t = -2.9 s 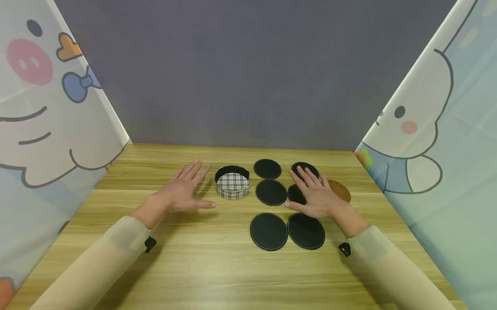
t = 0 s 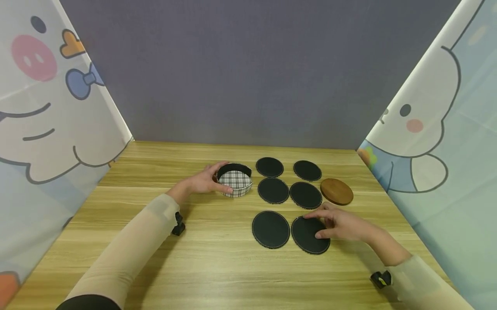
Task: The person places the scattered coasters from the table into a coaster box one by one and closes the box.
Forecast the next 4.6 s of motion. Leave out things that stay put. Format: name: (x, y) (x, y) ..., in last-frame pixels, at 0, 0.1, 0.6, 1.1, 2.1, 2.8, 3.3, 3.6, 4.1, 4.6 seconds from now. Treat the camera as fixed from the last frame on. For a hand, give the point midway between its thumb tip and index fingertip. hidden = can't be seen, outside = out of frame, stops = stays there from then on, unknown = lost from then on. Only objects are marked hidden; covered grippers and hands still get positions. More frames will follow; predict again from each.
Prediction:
black round coaster: (311, 234) (310, 234) (311, 235) (311, 235) (283, 195) (254, 177) (241, 176) (236, 176) stops
right hand: (313, 231) (314, 232) (312, 244) (314, 245) (282, 201) (251, 180) (238, 178) (233, 179) stops

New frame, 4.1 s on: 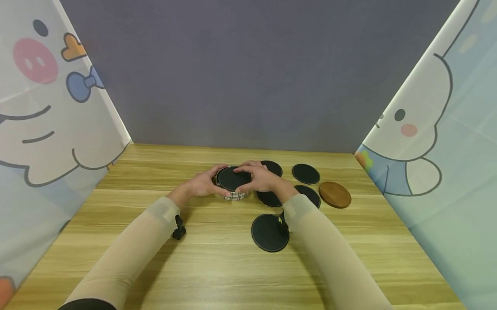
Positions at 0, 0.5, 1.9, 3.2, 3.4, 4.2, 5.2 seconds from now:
black round coaster: (269, 232) (269, 232) (269, 232) (269, 234) (266, 235) (265, 234) (264, 211)
right hand: (233, 182) (232, 182) (245, 183) (271, 238) (268, 238) (264, 246) (261, 220)

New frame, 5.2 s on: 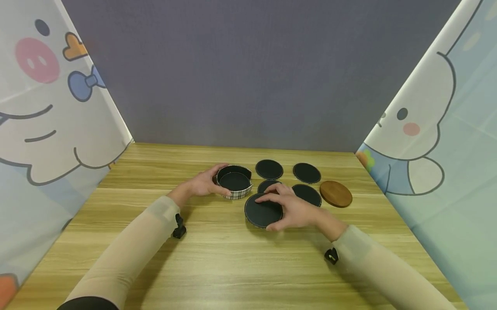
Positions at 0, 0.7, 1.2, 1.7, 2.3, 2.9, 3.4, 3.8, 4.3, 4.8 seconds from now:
black round coaster: (264, 210) (255, 184) (242, 177) (236, 178) stops
right hand: (260, 219) (251, 189) (238, 180) (232, 180) (231, 181) (231, 181) (231, 180) (237, 175) (271, 174) (285, 186)

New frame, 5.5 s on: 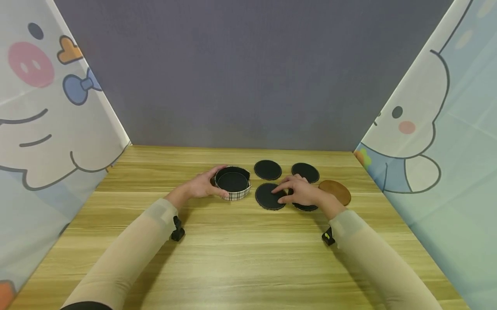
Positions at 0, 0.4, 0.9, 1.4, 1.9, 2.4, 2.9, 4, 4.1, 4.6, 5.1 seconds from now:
black round coaster: (271, 196) (266, 201) (265, 202) (267, 205) (268, 207) (267, 202) (264, 189) (240, 179) (238, 178) (232, 179) (231, 179)
right hand: (276, 201) (273, 208) (266, 206) (265, 208) (265, 215) (265, 206) (260, 193) (236, 182) (235, 181) (229, 180) (229, 181)

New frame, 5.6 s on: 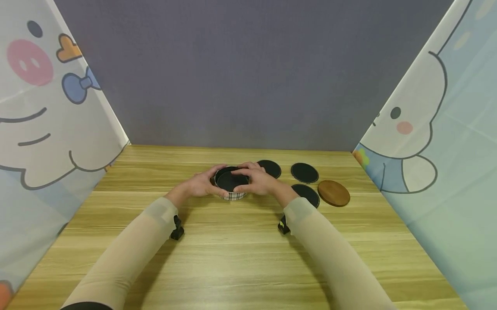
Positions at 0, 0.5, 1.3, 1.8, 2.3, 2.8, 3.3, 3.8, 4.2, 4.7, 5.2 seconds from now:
black round coaster: (306, 195) (306, 195) (306, 198) (304, 199) (297, 200) (296, 199) (294, 199) (289, 196) (282, 190) (268, 183) (250, 178)
right hand: (231, 182) (263, 179) (308, 195) (305, 201) (302, 204) (294, 204) (292, 205) (286, 201) (279, 195) (263, 187) (246, 182)

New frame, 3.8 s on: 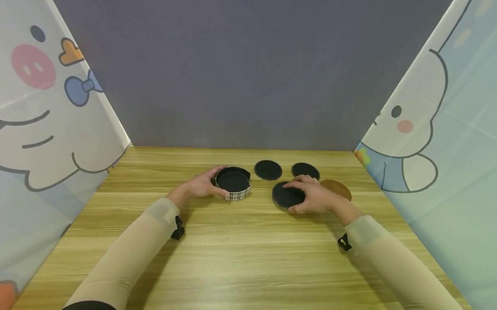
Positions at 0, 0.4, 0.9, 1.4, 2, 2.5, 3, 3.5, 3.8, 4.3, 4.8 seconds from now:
black round coaster: (289, 195) (282, 190) (268, 183) (250, 178) (236, 178) (232, 178) stops
right hand: (287, 201) (279, 195) (264, 188) (246, 182) (231, 182) (229, 182) (229, 182) (229, 182) (230, 182) (229, 182) (235, 180)

